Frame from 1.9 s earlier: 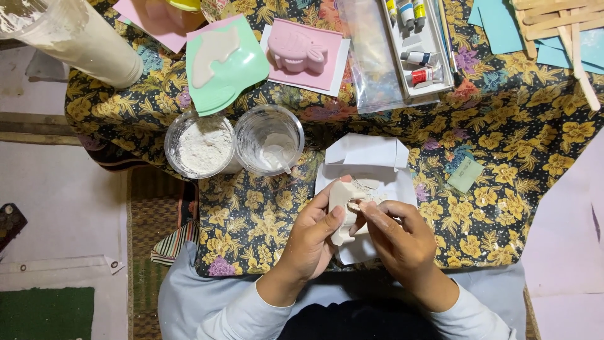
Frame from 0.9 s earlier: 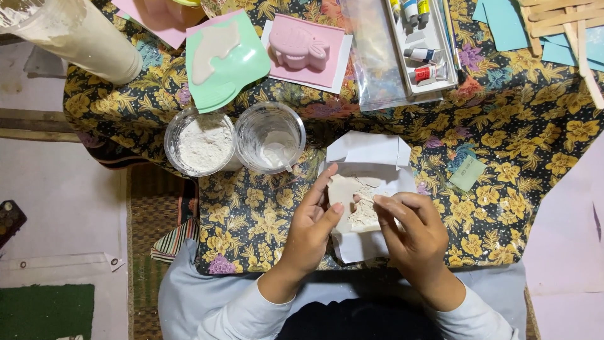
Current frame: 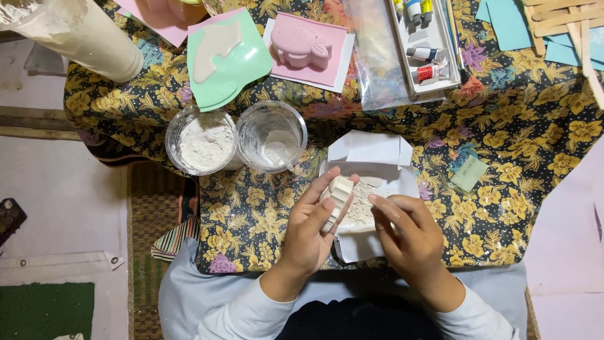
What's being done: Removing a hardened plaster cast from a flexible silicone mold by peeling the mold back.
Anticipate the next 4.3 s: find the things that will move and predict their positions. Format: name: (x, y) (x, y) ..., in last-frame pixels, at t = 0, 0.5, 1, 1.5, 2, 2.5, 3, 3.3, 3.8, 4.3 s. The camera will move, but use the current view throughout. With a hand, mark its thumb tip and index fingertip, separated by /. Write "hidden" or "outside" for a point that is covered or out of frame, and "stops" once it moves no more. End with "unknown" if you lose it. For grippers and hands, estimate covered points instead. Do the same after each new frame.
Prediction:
white plaster cast: (337, 201) (337, 200) (333, 201) (333, 202) (346, 209) (343, 203) (338, 204) stops
small wooden scraping stick: (372, 202) (359, 207) (353, 211) (351, 214) (389, 224) (386, 221) (384, 212) (361, 219) (353, 217) (351, 217)
left hand: (332, 203)/(339, 171) (336, 208)/(341, 176) (334, 208)/(337, 176) (332, 207)/(335, 175) (354, 223)/(348, 191) (343, 213)/(343, 177) (329, 202)/(341, 174) (330, 205)/(340, 175) stops
right hand: (375, 213)/(375, 195) (368, 218)/(365, 201) (365, 220)/(361, 205) (360, 223)/(358, 209) (361, 224)/(355, 217) (361, 219)/(354, 208) (379, 217)/(372, 201) (367, 224)/(363, 208) stops

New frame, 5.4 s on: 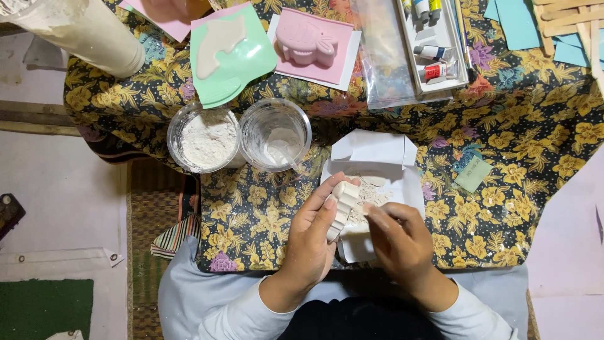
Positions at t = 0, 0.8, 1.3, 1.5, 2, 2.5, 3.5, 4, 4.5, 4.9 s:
white plaster cast: (343, 207) (343, 208) (344, 207) (343, 203) (355, 213) (352, 210) (345, 206) (347, 206) (345, 205) (342, 204)
small wooden scraping stick: (361, 210) (360, 213) (367, 210) (371, 208) (397, 214) (397, 213) (369, 213) (367, 215) (365, 215) (356, 219)
left hand: (333, 206)/(344, 176) (335, 207)/(347, 178) (336, 207)/(351, 181) (336, 210)/(346, 180) (360, 230)/(359, 200) (355, 225)/(354, 195) (338, 207)/(352, 180) (338, 206)/(351, 180) (336, 205)/(350, 179) (334, 204)/(347, 178)
right hand: (370, 217)/(370, 204) (369, 221)/(367, 205) (372, 217)/(373, 204) (375, 217)/(376, 204) (374, 221)/(369, 215) (375, 216)/(369, 216) (373, 217)/(375, 205) (373, 216)/(375, 207) (372, 216)/(374, 206) (366, 221)/(365, 211)

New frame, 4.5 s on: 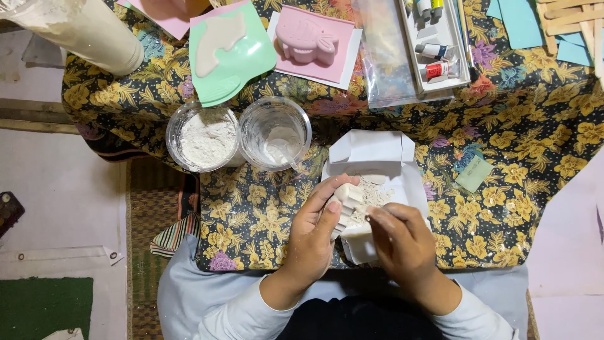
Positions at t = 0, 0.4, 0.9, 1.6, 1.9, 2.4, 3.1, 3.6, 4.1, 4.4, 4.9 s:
left hand: (336, 205)/(350, 179) (334, 204)/(348, 178) (334, 204)/(348, 178) (335, 205)/(347, 177) (335, 204)/(346, 177) (337, 206)/(352, 180) (354, 224)/(361, 189) stops
right hand: (373, 216)/(374, 206) (366, 222)/(365, 211) (367, 223)/(363, 212) (366, 221)/(362, 212) (367, 220)/(364, 211) (372, 217)/(374, 206) (380, 220)/(384, 207) stops

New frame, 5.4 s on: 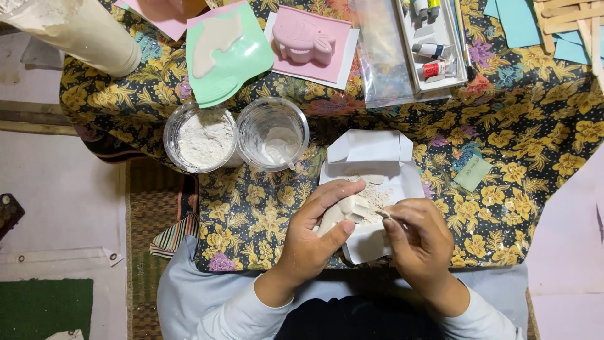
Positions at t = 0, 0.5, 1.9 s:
white plaster cast: (344, 212) (345, 215) (350, 231)
small wooden scraping stick: (379, 213) (376, 215) (381, 235)
left hand: (353, 227)/(360, 189) (354, 231)/(362, 192) (356, 253)/(360, 219)
right hand: (384, 221)/(388, 211) (381, 223)/(386, 211) (383, 238)/(388, 227)

